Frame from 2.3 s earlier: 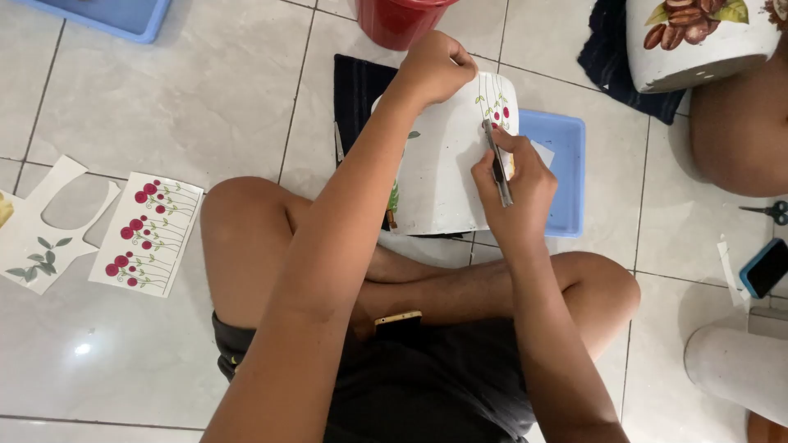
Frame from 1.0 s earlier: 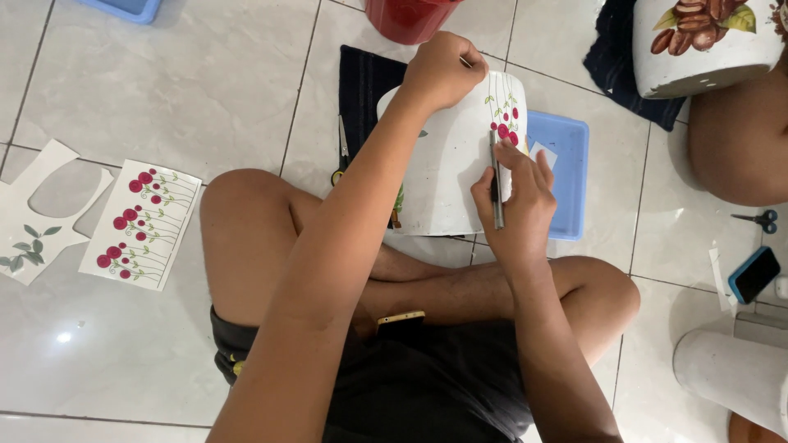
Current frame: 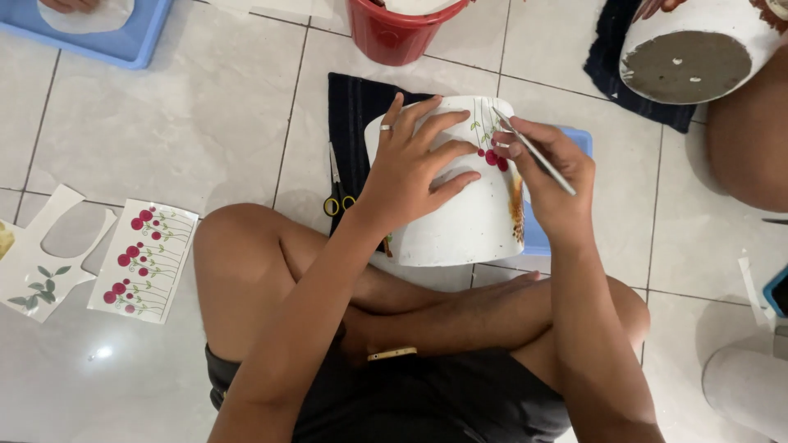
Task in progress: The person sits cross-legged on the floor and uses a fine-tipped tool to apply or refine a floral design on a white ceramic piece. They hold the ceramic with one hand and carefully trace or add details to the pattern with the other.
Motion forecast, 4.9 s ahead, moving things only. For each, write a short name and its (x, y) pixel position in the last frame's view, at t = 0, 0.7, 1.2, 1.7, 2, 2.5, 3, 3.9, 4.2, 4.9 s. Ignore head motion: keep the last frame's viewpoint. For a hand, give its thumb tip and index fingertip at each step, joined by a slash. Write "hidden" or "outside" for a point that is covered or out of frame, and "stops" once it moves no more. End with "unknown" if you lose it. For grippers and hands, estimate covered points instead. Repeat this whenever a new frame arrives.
silver craft knife: (534, 153) (526, 170) (519, 170) (513, 170) (492, 173) (482, 174) (509, 179) (548, 231) (556, 251) (553, 250)
left hand: (477, 173)/(471, 151) (478, 109)/(476, 92) (484, 106)/(479, 92) (485, 106)/(479, 99) (484, 109)/(478, 95) (479, 109)/(475, 94) (458, 111)/(455, 95) (463, 162)/(467, 143) (459, 169)/(462, 157) (458, 204)/(466, 178)
right hand: (515, 147)/(513, 126) (513, 143)/(518, 137) (512, 148)/(510, 140) (505, 148)/(505, 140) (490, 151)/(495, 148) (479, 154)/(486, 149) (494, 164)/(495, 150) (544, 208)/(542, 199) (557, 231)/(556, 218) (553, 231)/(560, 213)

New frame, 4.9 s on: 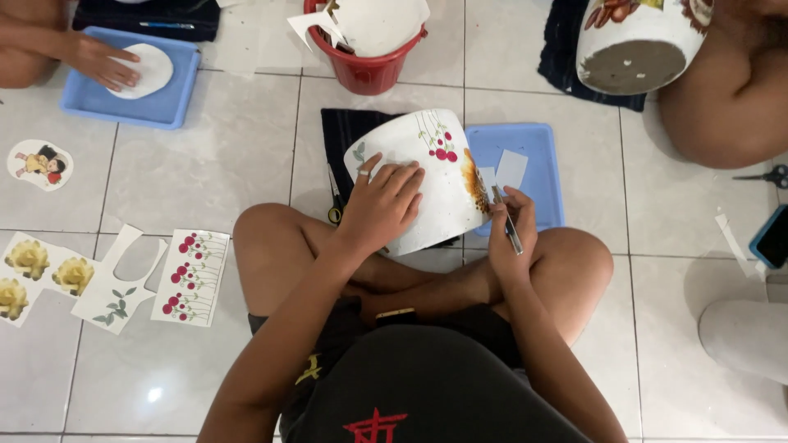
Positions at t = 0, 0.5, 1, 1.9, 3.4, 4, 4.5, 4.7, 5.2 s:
silver craft knife: (507, 221) (503, 225) (505, 224) (515, 215) (454, 154) (470, 159) (522, 226) (515, 235) (513, 233)
left hand: (422, 194)/(425, 172) (407, 211)/(414, 184) (402, 202)/(404, 211) outside (401, 116)/(404, 127) (408, 132)/(392, 142) (390, 144)/(379, 150) (380, 133)/(380, 151) (391, 134)/(384, 151)
right hand: (505, 206)/(508, 191) (502, 210)/(508, 192) (504, 206)/(505, 192) (511, 200)/(515, 186) (438, 143)/(438, 135) (461, 142)/(461, 133) (519, 208)/(515, 202) (511, 219)/(510, 211) (511, 218)/(511, 207)

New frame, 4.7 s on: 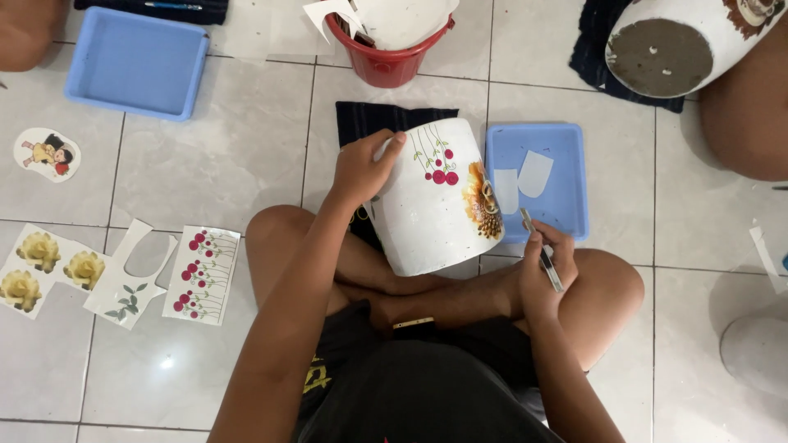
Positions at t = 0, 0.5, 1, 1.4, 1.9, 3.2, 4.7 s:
silver craft knife: (542, 251) (539, 248) (455, 191) (443, 179) (435, 163) (558, 237) (532, 205)
left hand: (401, 135)/(400, 153) (413, 138)/(404, 154) (407, 118)/(404, 157) (405, 117)/(401, 157) (402, 121)/(404, 157) outside (451, 166)/(442, 104)
right hand: (539, 234)/(537, 225) (538, 231)/(539, 220) (438, 179)/(432, 167) (427, 167)/(422, 159) (419, 152)/(414, 143) (550, 222)/(556, 210) (513, 189)/(516, 182)

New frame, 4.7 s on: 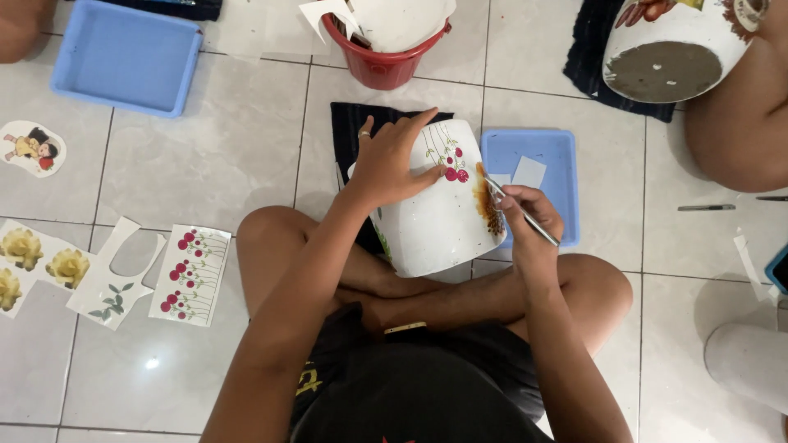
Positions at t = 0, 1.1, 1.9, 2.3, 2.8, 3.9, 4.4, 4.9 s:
silver craft knife: (522, 213) (485, 214) (467, 215) (458, 229) (466, 227) (485, 186) (484, 171) (481, 163)
left hand: (443, 173)/(435, 111) (421, 185)/(429, 120) (438, 178)/(432, 117) (431, 182)/(426, 120) (425, 185)/(418, 121) (419, 186)/(413, 124) stops
right hand: (504, 197)/(507, 190) (468, 199)/(467, 193) (456, 202)/(451, 198) (446, 210)/(443, 210) (446, 215)/(444, 211) (468, 196)/(457, 185) (468, 186)/(455, 179) (467, 177)/(454, 175)

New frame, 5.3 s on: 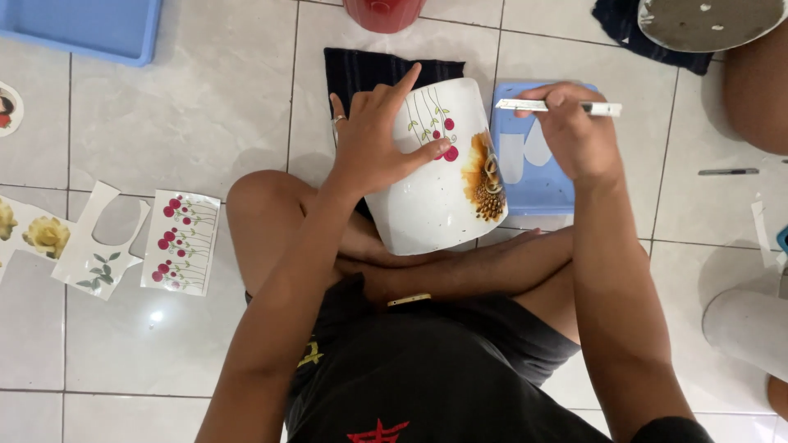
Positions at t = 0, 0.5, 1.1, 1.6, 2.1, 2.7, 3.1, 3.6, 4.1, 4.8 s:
silver craft knife: (559, 107) (497, 192) (488, 190) (485, 195) (499, 183) (508, 169) (511, 163) (510, 162) (512, 161) (514, 149)
left hand: (447, 146)/(417, 69) (444, 154)/(411, 67) (443, 152)/(416, 74) (441, 156)/(420, 89) stops
right hand: (555, 94)/(532, 103) (478, 181)/(476, 168) (473, 177)/(468, 172) (468, 185)/(465, 180) (477, 179)/(475, 171) (486, 174)/(477, 160) (488, 170)/(477, 158) (485, 167)/(474, 158) (480, 155)/(475, 159) (483, 145)/(479, 154)

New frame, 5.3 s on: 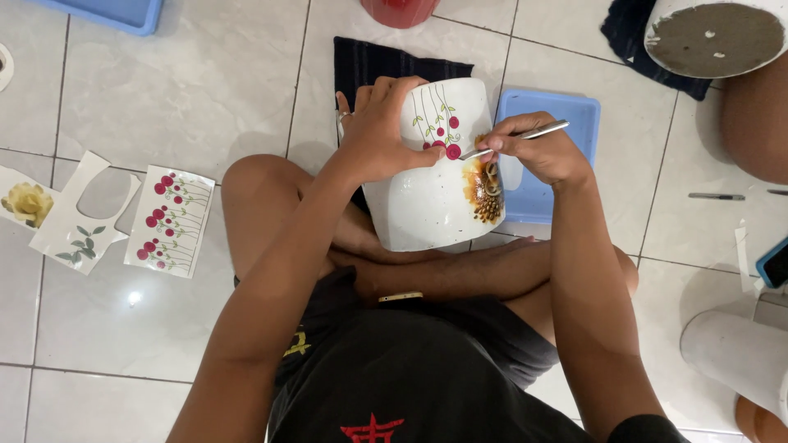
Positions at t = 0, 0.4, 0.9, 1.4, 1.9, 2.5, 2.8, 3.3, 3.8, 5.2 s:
silver craft knife: (515, 139) (514, 133) (509, 119) (510, 117) (539, 159) (508, 172) (505, 172) (504, 175) (508, 175) (512, 144)
left hand: (443, 154)/(426, 88) (443, 155)/(426, 87) (436, 158)/(423, 81) (435, 158)/(422, 84) (443, 137)/(441, 72) (456, 138)/(456, 72) (454, 138)/(455, 72) (445, 133)/(453, 70) (452, 139)/(451, 77) (447, 144)/(449, 79)
right hand: (486, 142)/(479, 144) (486, 141)/(481, 144) (485, 140)/(482, 132) (484, 138)/(481, 132) (525, 139)/(497, 144) (488, 152)/(479, 152) (483, 153)/(478, 153) (483, 152)/(476, 154) (485, 156)/(489, 153) (481, 141)/(478, 142)

